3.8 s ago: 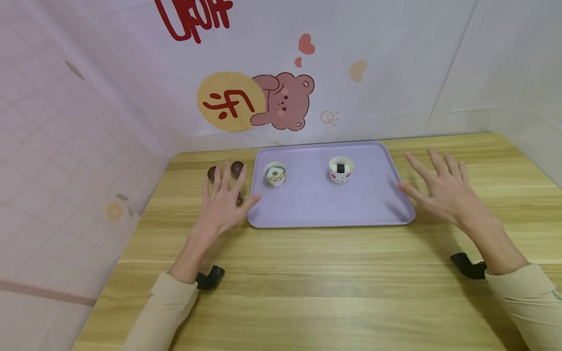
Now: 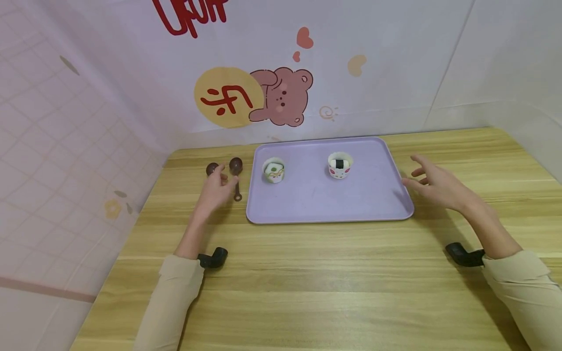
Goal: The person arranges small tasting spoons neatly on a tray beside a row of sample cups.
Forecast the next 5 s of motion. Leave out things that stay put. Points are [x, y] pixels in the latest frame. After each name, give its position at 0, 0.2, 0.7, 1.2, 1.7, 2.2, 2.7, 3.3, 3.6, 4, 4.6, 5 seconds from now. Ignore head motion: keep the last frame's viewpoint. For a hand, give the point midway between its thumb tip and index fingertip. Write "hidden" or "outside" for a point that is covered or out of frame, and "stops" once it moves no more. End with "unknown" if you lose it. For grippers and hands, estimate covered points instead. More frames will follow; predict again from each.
small brown plastic spoon: [236, 175] [236, 175] [236, 175] [236, 175] [237, 174] [239, 174] [239, 174] [239, 175] [238, 172] [237, 168] [242, 163] [244, 161]
left hand: [229, 170] [228, 171] [229, 173] [232, 175] [234, 177] [238, 180] [239, 180] [238, 181] [238, 178] [238, 173] [244, 170] [246, 168]
right hand: [409, 167] [408, 170] [406, 176] [404, 181] [403, 184] [404, 188] stops

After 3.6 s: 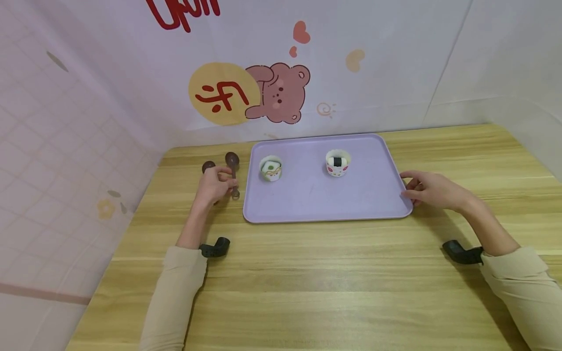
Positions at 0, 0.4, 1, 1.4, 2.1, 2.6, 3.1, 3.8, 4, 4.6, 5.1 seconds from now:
small brown plastic spoon: [234, 171] [232, 167] [237, 162] [240, 160] [247, 156] [251, 155] [259, 153] [265, 152] [269, 152] [275, 151] [281, 151]
left hand: [234, 177] [234, 172] [240, 168] [242, 166] [250, 163] [255, 162] [262, 161] [269, 159] [273, 158] [279, 159] [284, 159]

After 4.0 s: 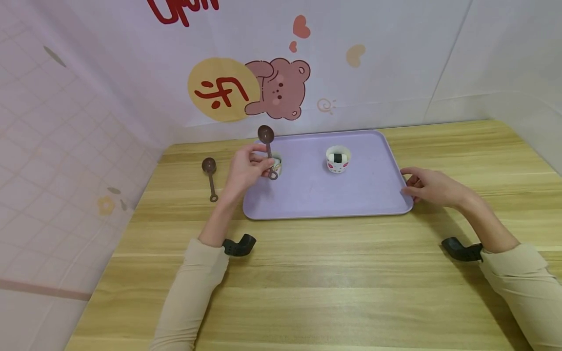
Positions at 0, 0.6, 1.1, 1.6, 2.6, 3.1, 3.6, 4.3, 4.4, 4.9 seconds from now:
small brown plastic spoon: [269, 148] [275, 147] [281, 148] [286, 148] [294, 151] [295, 152] [298, 154] [303, 156] stops
left hand: [273, 155] [279, 156] [284, 155] [290, 155] [298, 157] [299, 158] [302, 159] [305, 162] stops

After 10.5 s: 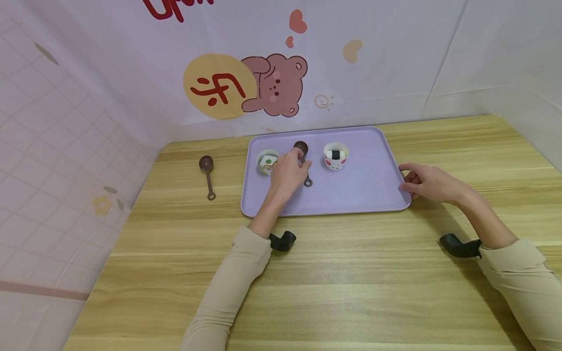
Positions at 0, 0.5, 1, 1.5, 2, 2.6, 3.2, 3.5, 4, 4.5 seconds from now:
left hand: [307, 158] [306, 155] [306, 154] [303, 155] [296, 154] [288, 152] [279, 153] [275, 154] [270, 154] [260, 155]

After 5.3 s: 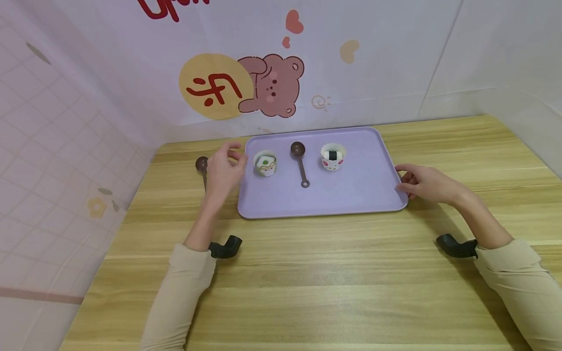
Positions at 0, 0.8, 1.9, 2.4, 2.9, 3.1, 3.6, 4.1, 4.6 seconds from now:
left hand: [243, 150] [231, 149] [219, 154] [213, 157] [208, 160] [206, 160] [200, 163] [199, 167] [199, 175]

